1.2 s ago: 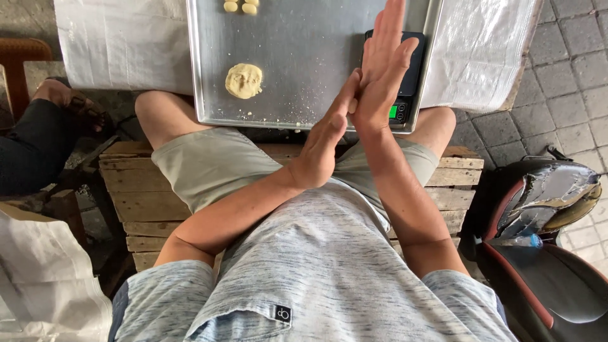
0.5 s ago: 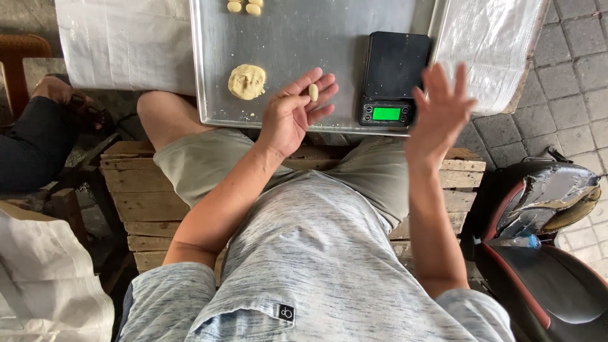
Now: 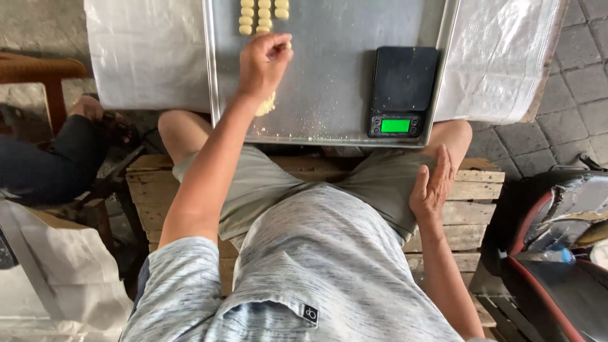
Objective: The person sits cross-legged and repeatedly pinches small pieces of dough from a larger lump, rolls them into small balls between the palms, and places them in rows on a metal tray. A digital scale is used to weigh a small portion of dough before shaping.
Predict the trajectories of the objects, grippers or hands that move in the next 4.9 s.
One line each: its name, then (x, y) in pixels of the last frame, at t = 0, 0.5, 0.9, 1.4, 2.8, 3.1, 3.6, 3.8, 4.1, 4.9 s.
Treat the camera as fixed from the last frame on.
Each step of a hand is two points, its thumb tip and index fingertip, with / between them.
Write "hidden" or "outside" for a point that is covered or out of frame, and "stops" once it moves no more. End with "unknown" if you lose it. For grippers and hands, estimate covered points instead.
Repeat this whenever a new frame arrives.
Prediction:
small oval dough ball: (288, 45) (284, 29) (286, 21) (285, 22) stops
small rough dough piece: hidden hidden hidden hidden hidden hidden (366, 104) (387, 96) (389, 88) (387, 94)
left hand: (291, 49)/(292, 40) (278, 28)/(279, 22) (282, 24)/(277, 20) (278, 23)/(277, 21) (259, 106)/(258, 91) (258, 105)/(258, 91) (260, 106)/(260, 90) (257, 103)/(258, 85) stops
right hand: (426, 167)/(441, 146) (421, 164)/(433, 146) (419, 163)/(430, 145) (417, 162)/(428, 146) (267, 103)/(273, 97) (267, 102)/(272, 102) (366, 105)/(367, 102) (393, 94)/(391, 92) (394, 91)/(395, 94) (464, 126)/(464, 124)

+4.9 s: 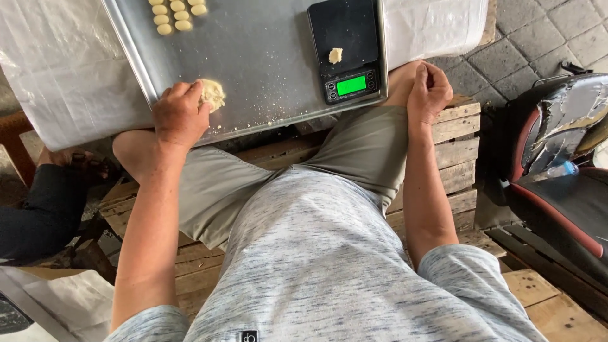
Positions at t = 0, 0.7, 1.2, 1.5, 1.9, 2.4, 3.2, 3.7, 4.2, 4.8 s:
small rough dough piece: (335, 55) (335, 55) (335, 55) (323, 69) (297, 100) (295, 110) (335, 56) stops
left hand: (206, 106)/(200, 83) (204, 102)/(199, 81) (235, 112)/(227, 97) (281, 116)/(281, 110) (286, 108)/(287, 106) (289, 115)/(286, 114) (203, 104)/(205, 110) (202, 98)/(198, 92) (200, 92)/(198, 103) (196, 94)/(197, 105)
right hand: (423, 65)/(422, 63) (418, 60)/(416, 58) (341, 53)/(345, 36) (319, 69)/(325, 67) (294, 106)/(300, 96) (290, 118)/(292, 111) (336, 54)/(338, 48) (380, 44)/(380, 38) (376, 46)/(375, 43) (366, 46)/(364, 41)

